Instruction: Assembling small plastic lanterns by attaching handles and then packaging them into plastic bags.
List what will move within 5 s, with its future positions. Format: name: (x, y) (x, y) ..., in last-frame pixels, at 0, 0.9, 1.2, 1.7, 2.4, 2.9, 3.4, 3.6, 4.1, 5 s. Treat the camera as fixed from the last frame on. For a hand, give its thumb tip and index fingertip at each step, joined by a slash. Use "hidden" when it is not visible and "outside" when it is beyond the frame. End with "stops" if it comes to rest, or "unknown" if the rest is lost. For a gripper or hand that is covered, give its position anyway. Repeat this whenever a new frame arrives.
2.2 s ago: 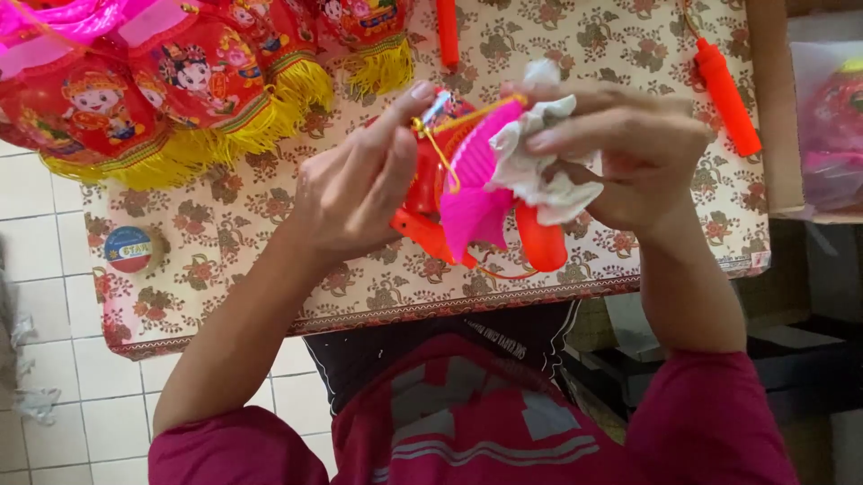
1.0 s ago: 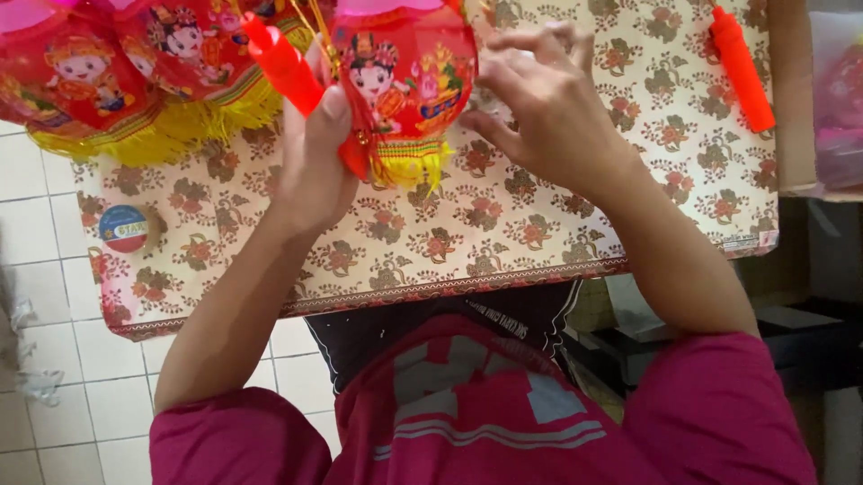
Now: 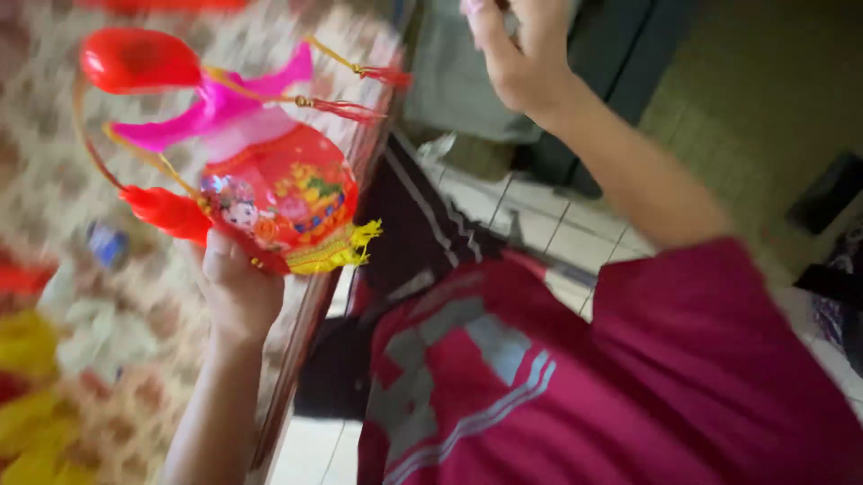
red lantern with pink top: (274, 182) (333, 84) (186, 105) outside (15, 330) (13, 317) outside (198, 339) (239, 333) (141, 356)
clear plastic bag: hidden (469, 78) (519, 107) (254, 343) (305, 53) (250, 133) (283, 144) (272, 168) (270, 241) (122, 329)
left hand: (262, 221)/(250, 219) (284, 105)/(288, 55) (77, 164)/(160, 68) outside outside/(22, 309) outside/(39, 295) outside (97, 408)/(138, 303) (228, 333)/(197, 344) outside/(111, 300)

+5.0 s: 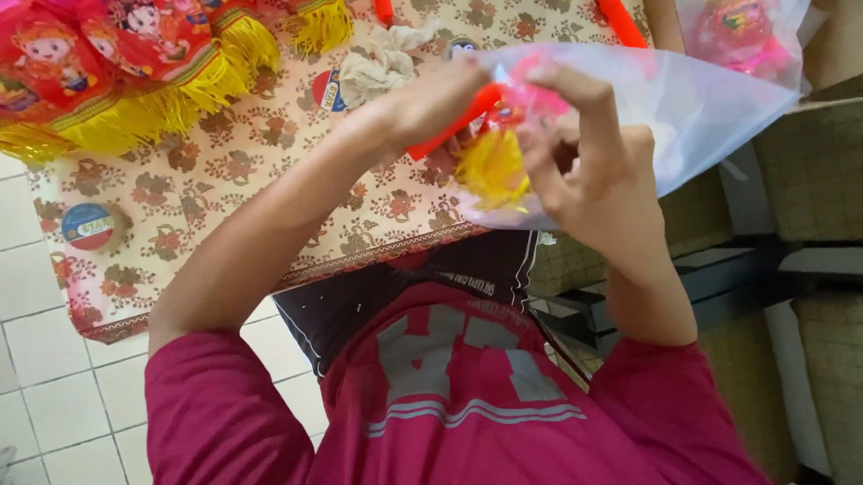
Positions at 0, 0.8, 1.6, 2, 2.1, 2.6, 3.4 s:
red lantern with pink top: (502, 141) (545, 184) (568, 232) (503, 259) (474, 248) (502, 223) (563, 166)
clear plastic bag: (634, 121) (582, 154) (630, 157) (579, 167) (528, 147) (528, 124) (618, 101)
left hand: (500, 68)/(523, 107) (516, 195)/(514, 67) (547, 138)/(498, 104) (504, 58)/outside (441, 46)/outside outside (485, 54)/outside
right hand: (526, 130)/(537, 91) (697, 96)/(663, 85) (751, 193)/(811, 119) (596, 162)/(651, 106) (617, 162)/(605, 172) (618, 118)/(666, 108) (788, 147)/(792, 127)

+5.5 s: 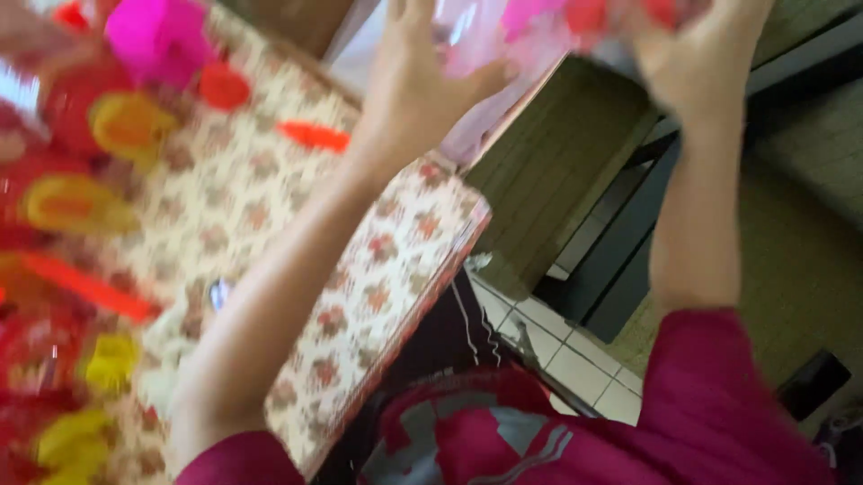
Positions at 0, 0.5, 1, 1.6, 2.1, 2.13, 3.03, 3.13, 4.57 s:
red lantern with pink top: (580, 16) outside outside hidden hidden hidden hidden hidden hidden
white cloth rag: (167, 353) (167, 353) (167, 353) (133, 384) (114, 384) stops
clear plastic bag: (546, 30) (537, 5) (525, 13) hidden hidden hidden hidden hidden hidden
red lantern with pink top: hidden hidden hidden hidden hidden hidden outside outside (167, 242)
orange tube handle: (92, 288) (92, 288) (92, 288) (92, 288) (92, 288) (92, 288) hidden hidden (123, 380)

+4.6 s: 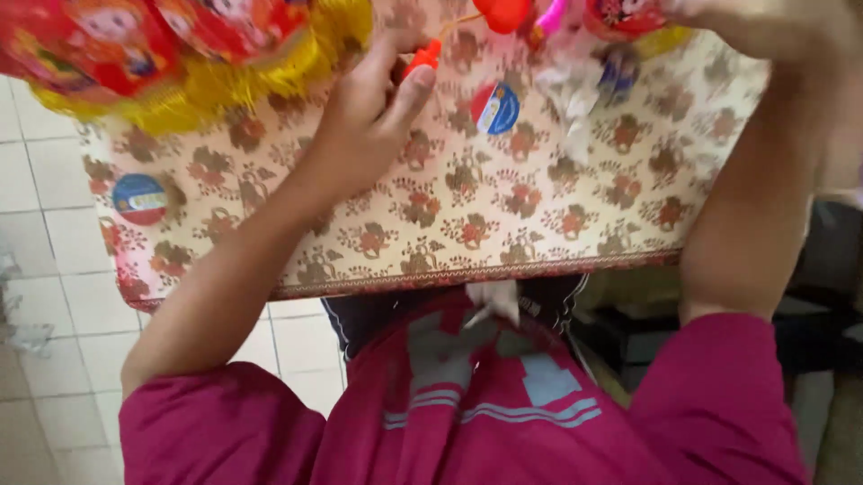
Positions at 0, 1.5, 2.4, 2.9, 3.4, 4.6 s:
orange tube handle: (415, 67) (454, 105) (451, 121) (459, 125) (443, 135) (451, 112)
orange handle cap: (430, 53) (488, 107) (506, 122) (501, 122) (500, 119) (457, 36)
left hand: (429, 75)/(436, 55) (476, 128)/(457, 100) (479, 155)/(464, 97) (462, 108)/(470, 103) (453, 101)/(469, 109) (477, 142)/(489, 95)
right hand: (743, 59)/(748, 32) (465, 125)/(484, 86) (482, 132)/(498, 99) (480, 132)/(489, 99) (474, 136)/(486, 108) (594, 60)/(601, 29)

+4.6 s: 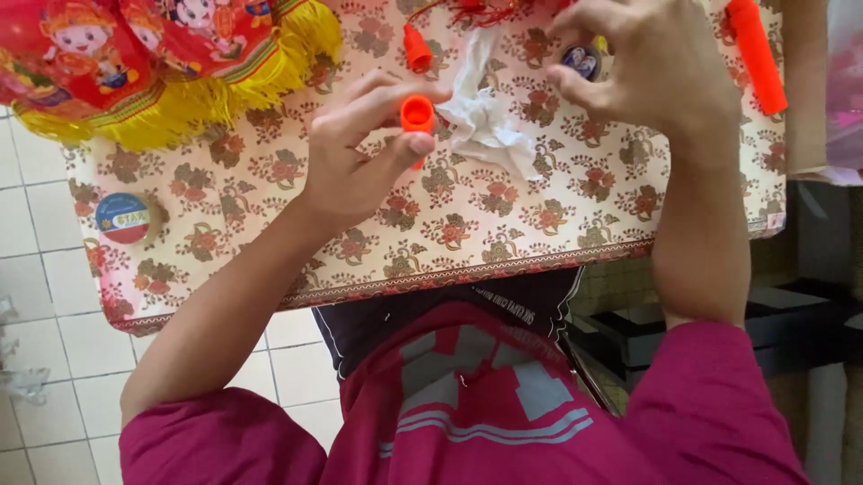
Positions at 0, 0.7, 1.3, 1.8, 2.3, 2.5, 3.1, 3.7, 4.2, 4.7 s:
orange tube handle: (418, 121) (420, 131) (431, 128) (429, 140) (429, 127) (425, 122) (445, 140) (407, 110) (395, 99) (392, 140)
orange handle cap: (417, 48) (417, 48) (417, 48) (417, 48) (417, 48) (417, 48) (417, 48) (435, 68) (451, 85) (434, 116)
blue and white battery: (574, 59) (512, 73) (455, 124) hidden hidden hidden hidden hidden hidden hidden
blue and white battery: (587, 65) (587, 65) (587, 65) (576, 63) (487, 81) (469, 116) (465, 134) (424, 97) (421, 80) hidden
left hand: (434, 138)/(443, 96) (462, 148)/(457, 103) (444, 132)/(450, 118) (453, 142)/(443, 118) (461, 140)/(449, 103) (456, 134)/(441, 98) (460, 147)/(456, 114) (428, 110)/(423, 61) (419, 101)/(417, 60) (414, 106)/(414, 172)
right hand: (549, 65)/(552, 36) (526, 79)/(528, 71) (456, 137)/(461, 104) (552, 84)/(565, 62) (508, 105)/(517, 83) (488, 147)/(499, 122) (465, 155)/(467, 129) (422, 72)/(400, 56) (431, 103)/(451, 77) (423, 123)/(433, 131)

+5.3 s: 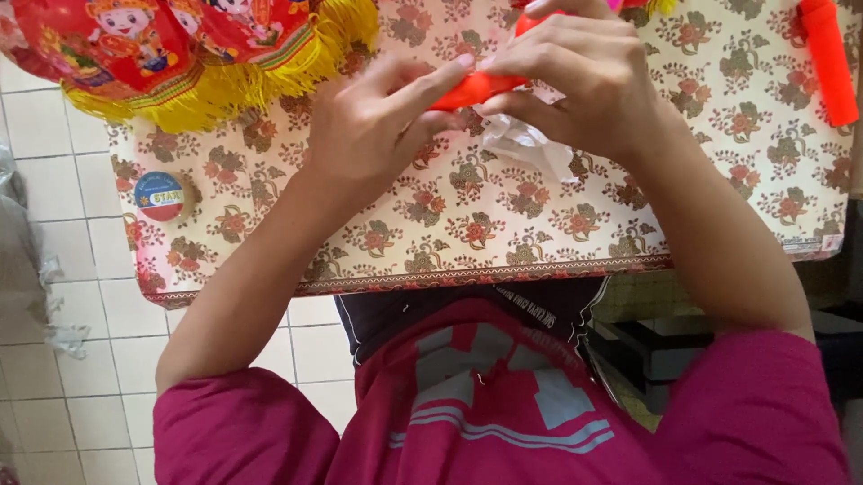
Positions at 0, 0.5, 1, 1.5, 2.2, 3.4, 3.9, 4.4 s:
orange tube handle: (461, 92) (436, 101) (438, 99) (458, 91) (447, 101) (459, 95) (433, 91) (436, 75)
orange handle cap: (502, 79) (501, 72) (503, 80) (505, 71) (507, 77) (507, 80) (514, 71) (514, 66)
left hand: (463, 113)/(465, 67) (455, 120)/(437, 67) (458, 119)/(451, 85) (432, 79)/(451, 88) (462, 116)/(439, 89) (439, 94)/(433, 108) (438, 87)/(415, 73) (439, 84)/(422, 36)
right hand: (476, 106)/(487, 72) (485, 98)/(493, 59) (482, 106)/(490, 72) (487, 98)/(496, 68) (487, 99)/(494, 63) (487, 102)/(498, 65) (487, 98)/(498, 52) (488, 93)/(502, 51)

